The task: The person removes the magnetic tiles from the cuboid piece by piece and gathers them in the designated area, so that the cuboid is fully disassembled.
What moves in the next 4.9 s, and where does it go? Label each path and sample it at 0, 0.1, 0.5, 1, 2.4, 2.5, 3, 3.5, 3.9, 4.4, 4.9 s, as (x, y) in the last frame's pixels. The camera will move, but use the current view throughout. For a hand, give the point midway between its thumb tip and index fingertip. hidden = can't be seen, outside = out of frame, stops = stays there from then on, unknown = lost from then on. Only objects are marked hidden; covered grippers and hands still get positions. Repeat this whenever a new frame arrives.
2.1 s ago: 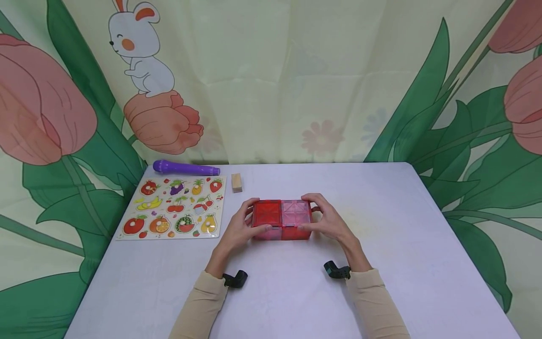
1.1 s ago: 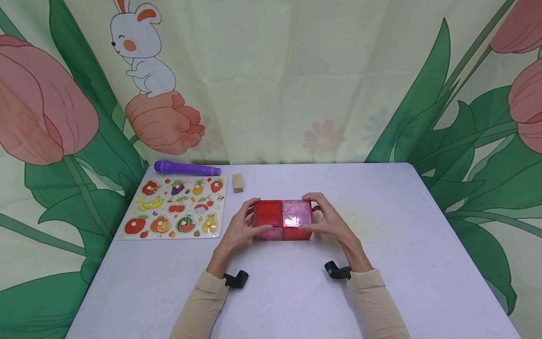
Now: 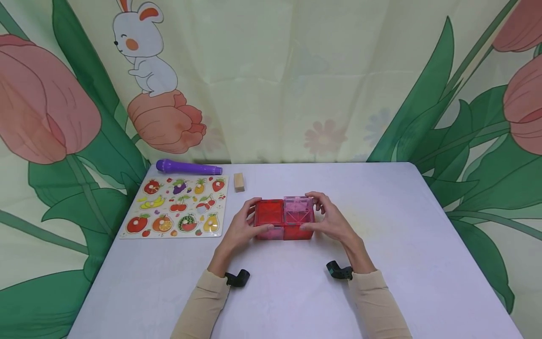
pink square magnetic tile: (298, 210) (298, 210) (300, 207) (308, 193) (323, 174) stops
right hand: (306, 211) (306, 210) (309, 206) (318, 189) (332, 173) (332, 174) (330, 175) (330, 176) (332, 175) (332, 168) (325, 172)

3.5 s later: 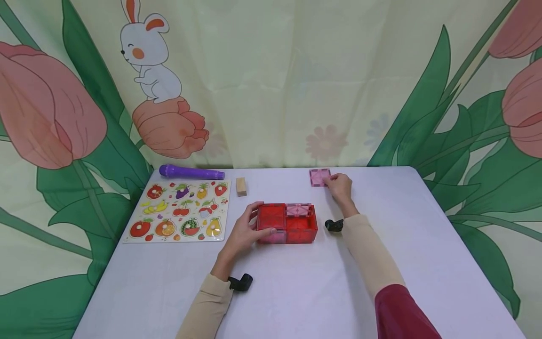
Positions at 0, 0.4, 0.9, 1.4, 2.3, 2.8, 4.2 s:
right hand: (331, 179) (332, 179) (332, 172) (326, 176) (317, 205) (315, 211) (332, 220)

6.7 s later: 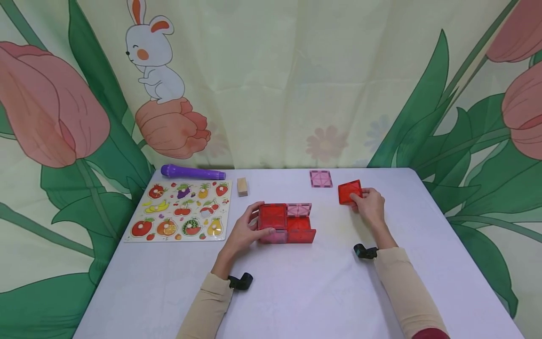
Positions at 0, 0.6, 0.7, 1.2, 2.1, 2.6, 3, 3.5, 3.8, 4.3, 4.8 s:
red square magnetic tile: (350, 192) (350, 185) (349, 184) (348, 179) stops
right hand: (361, 193) (360, 186) (359, 186) (359, 183) (357, 183) (358, 178) (352, 177) (343, 188) (336, 195) (323, 212) (312, 230)

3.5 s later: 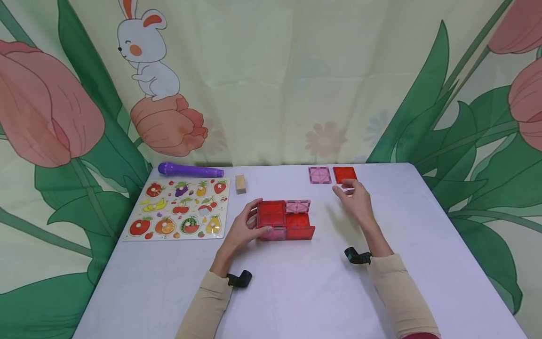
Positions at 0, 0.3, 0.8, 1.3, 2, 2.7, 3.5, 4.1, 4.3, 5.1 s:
red square magnetic tile: (300, 233) (300, 233) (300, 233) (300, 234) (300, 233) (302, 237) (315, 232) (330, 216) (335, 211) (360, 195)
right hand: (342, 184) (335, 192) (322, 209) (311, 228) (310, 237) (310, 242) (323, 238) (340, 223) (344, 219) (369, 202)

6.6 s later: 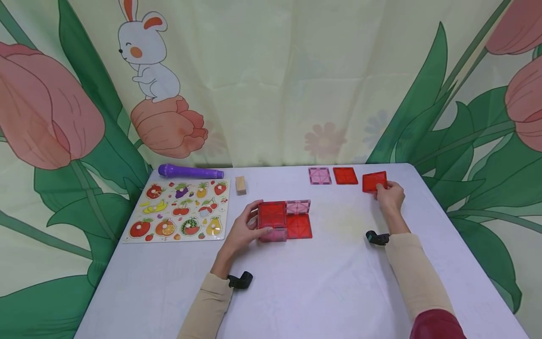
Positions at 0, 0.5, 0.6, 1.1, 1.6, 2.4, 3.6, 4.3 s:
right hand: (388, 182) (385, 180) (384, 179) (383, 177) (382, 177) (375, 173) (324, 187) (305, 209)

